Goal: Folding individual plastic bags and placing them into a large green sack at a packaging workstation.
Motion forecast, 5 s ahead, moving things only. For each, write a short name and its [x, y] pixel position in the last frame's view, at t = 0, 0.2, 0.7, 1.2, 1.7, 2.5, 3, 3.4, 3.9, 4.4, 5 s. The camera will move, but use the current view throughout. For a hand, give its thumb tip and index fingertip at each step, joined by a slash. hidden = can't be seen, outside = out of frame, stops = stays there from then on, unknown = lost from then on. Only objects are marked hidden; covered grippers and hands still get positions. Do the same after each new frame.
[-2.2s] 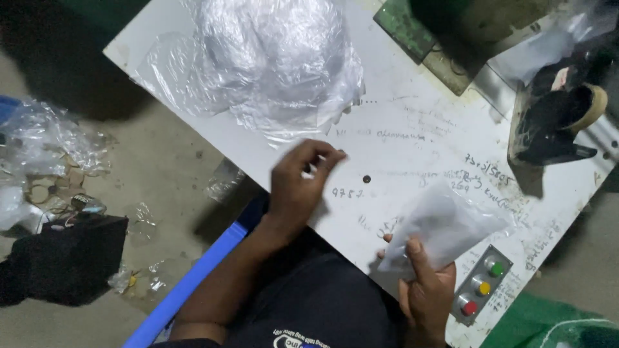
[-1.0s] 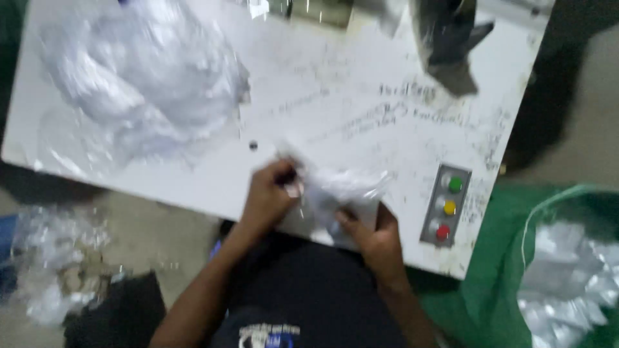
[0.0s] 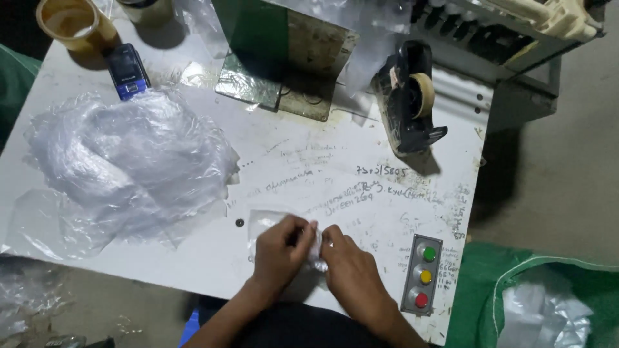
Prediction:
stack of translucent plastic bags: [317, 249] [348, 231] [377, 222] [389, 241] [369, 258] [304, 238] [324, 250] [310, 238] [314, 211] [312, 224] [306, 277]
small clear plastic wrapper bag: [274, 232] [287, 223] [294, 216] [272, 215] [270, 218] [300, 225] [318, 238] [316, 236] [316, 209] [315, 219] [308, 273]
left hand: [311, 224]/[307, 231] [281, 188]/[281, 201] [302, 209]/[277, 185] [357, 259]/[339, 214] [302, 225]/[289, 211] [315, 228]/[311, 234] [325, 230]/[325, 231] [361, 271]/[358, 265] [324, 235]/[325, 206] [304, 217]/[305, 200] [307, 252]/[302, 245]
right hand: [329, 264]/[315, 239] [333, 247]/[341, 217] [363, 227]/[373, 222] [367, 258]/[388, 243] [350, 263]/[357, 242] [320, 255]/[321, 259] [335, 245]/[336, 235] [330, 274]/[326, 280] [343, 219]/[341, 214] [301, 273]/[302, 238] [322, 258]/[322, 250]

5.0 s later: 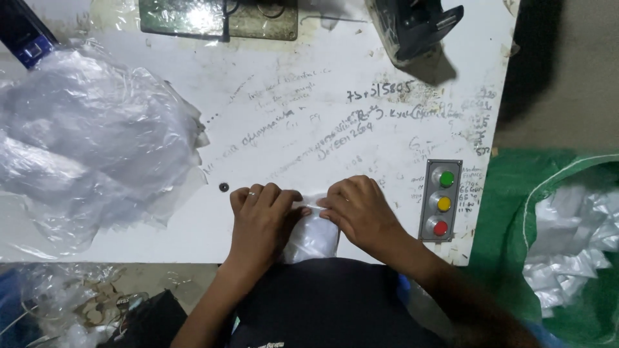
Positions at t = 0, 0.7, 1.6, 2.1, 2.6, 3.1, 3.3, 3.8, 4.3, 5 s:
stack of translucent plastic bags: [311, 232] [308, 226] [302, 175] [335, 208] [560, 231] stops
small clear plastic wrapper bag: [311, 230] [310, 227] [303, 177] [336, 210] [560, 231] stops
stack of translucent plastic bags: hidden hidden hidden hidden hidden outside outside [405, 114] [422, 185] [361, 314]
stack of translucent plastic bags: hidden hidden hidden hidden hidden outside outside [232, 93] [291, 146] [284, 140]
left hand: [304, 210]/[298, 204] [297, 215]/[293, 212] [332, 210]/[328, 216] [340, 212]/[326, 210] [206, 98]/[218, 99] outside outside [208, 72]/[181, 48] [310, 168]/[255, 104] [334, 310]/[344, 290]
right hand: [321, 214]/[322, 204] [360, 163]/[358, 149] [407, 135]/[400, 157] [354, 209]/[358, 195] [537, 234]/[562, 219] outside outside [412, 120]/[445, 105] [452, 242]/[462, 183] [384, 313]/[364, 293]

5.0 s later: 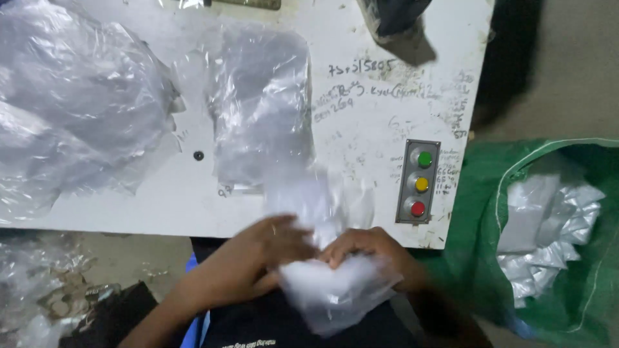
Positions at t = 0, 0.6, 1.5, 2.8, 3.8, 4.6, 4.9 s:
stack of translucent plastic bags: [329, 271] [350, 182] [340, 179] [340, 181] [290, 183] [300, 167] [348, 157]
small clear plastic wrapper bag: hidden hidden [140, 135] [146, 140] [250, 175] [282, 147] [345, 158]
left hand: [301, 268]/[315, 252] [288, 221]/[278, 187] [133, 130]/[115, 131] [163, 149]/[160, 152] [233, 152]/[244, 167] [293, 165]/[289, 171] [365, 188]/[363, 177]
right hand: [353, 270]/[335, 255] [347, 201]/[356, 178] [343, 191]/[353, 153] [332, 185]/[346, 159] [293, 192]/[300, 176] [323, 201]/[318, 171] [372, 184]/[363, 164]

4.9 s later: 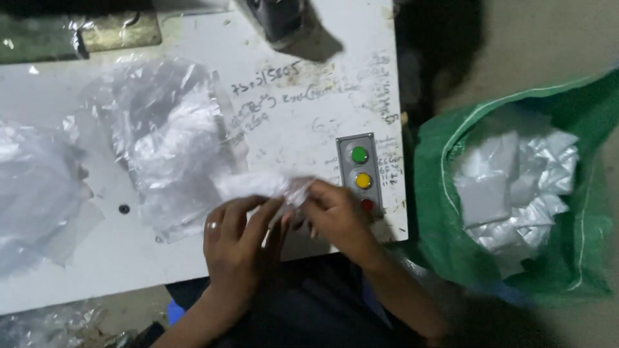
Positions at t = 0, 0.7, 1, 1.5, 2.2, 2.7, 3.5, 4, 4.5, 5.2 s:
stack of translucent plastic bags: [261, 189] [292, 189] [291, 226] [278, 211] [273, 227] [245, 193] [245, 175] [313, 202] [512, 201] [469, 195]
small clear plastic wrapper bag: [261, 189] [292, 179] [290, 225] [278, 209] [273, 227] [245, 193] [245, 175] [313, 202] [512, 200] [469, 195]
stack of translucent plastic bags: [174, 145] [174, 145] [174, 145] [174, 145] [174, 145] [174, 145] [174, 145] [174, 145] [174, 145] [173, 159]
left hand: [287, 215]/[281, 206] [274, 180]/[275, 164] [283, 202]/[283, 196] [256, 199]/[261, 197] [261, 199]/[257, 202] [244, 215]/[236, 214] [288, 203]/[284, 200] [290, 222]/[280, 221] [220, 236]/[223, 226] [166, 154]/[149, 168]
right hand: [300, 206]/[288, 187] [287, 217]/[298, 186] [307, 214]/[313, 179] [289, 234]/[287, 203] [286, 203]/[283, 187] [302, 111]/[307, 101] [323, 122]/[325, 150] [317, 212]/[334, 181] [490, 213]/[522, 214] [195, 221]/[207, 138]

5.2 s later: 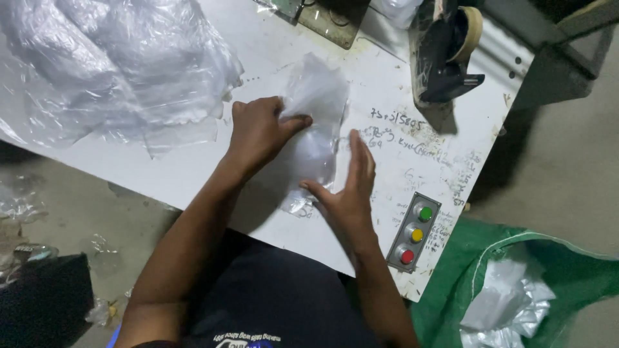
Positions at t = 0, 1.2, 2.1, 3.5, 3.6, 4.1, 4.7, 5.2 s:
stack of translucent plastic bags: [311, 130] [328, 203] [356, 201] [332, 197] [342, 199] [327, 175] [352, 166] [355, 179]
small clear plastic wrapper bag: hidden hidden [191, 132] [303, 174] [305, 171] [321, 163] [355, 166] [361, 181]
left hand: [315, 125]/[286, 125] [307, 210]/[291, 181] [192, 127]/[175, 134] [296, 154]/[297, 181] [309, 163]/[304, 185] [347, 205]/[339, 199] [399, 225]/[392, 217] [426, 19]/[405, 15]
right hand: [302, 186]/[355, 134] [346, 215]/[348, 209] [339, 211]/[356, 188] [329, 207]/[338, 191] [339, 209]/[350, 192] [327, 211]/[341, 187] [372, 206]/[369, 181] [383, 203]/[380, 188]

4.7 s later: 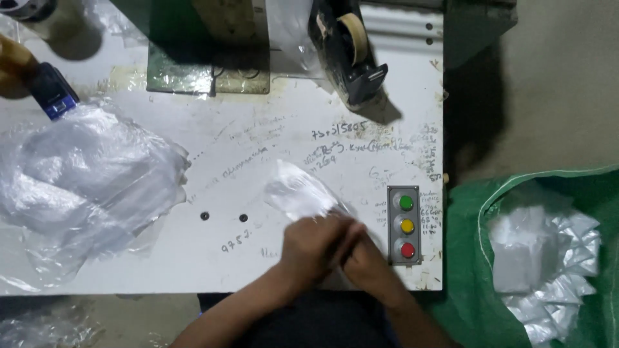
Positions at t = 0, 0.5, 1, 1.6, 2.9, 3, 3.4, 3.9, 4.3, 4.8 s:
stack of translucent plastic bags: [305, 193] [325, 199] [336, 186] [313, 213] [311, 255] [312, 255] [302, 195] [315, 195] [341, 203] [565, 251]
small clear plastic wrapper bag: [305, 193] [329, 199] [339, 186] [316, 213] [311, 253] [312, 254] [302, 195] [315, 195] [341, 203] [565, 251]
crinkled clear plastic bag: hidden [293, 19] [185, 191] [212, 150] stops
left hand: [361, 232]/[352, 228] [309, 46]/[293, 49] [189, 209]/[192, 212] [266, 217]/[262, 196] [302, 231]/[297, 224] [303, 231]/[297, 228] [290, 211]/[282, 218] [316, 208]/[312, 214] [332, 215]/[326, 215] [275, 200]/[273, 201]
right hand: [338, 221]/[329, 199] [356, 211]/[351, 198] [385, 190]/[377, 180] [347, 207]/[343, 200] [319, 236]/[320, 226] [320, 232]/[320, 223] [376, 72]/[384, 75] [373, 119]/[379, 132] [340, 206]/[353, 206] [533, 256]/[551, 258]

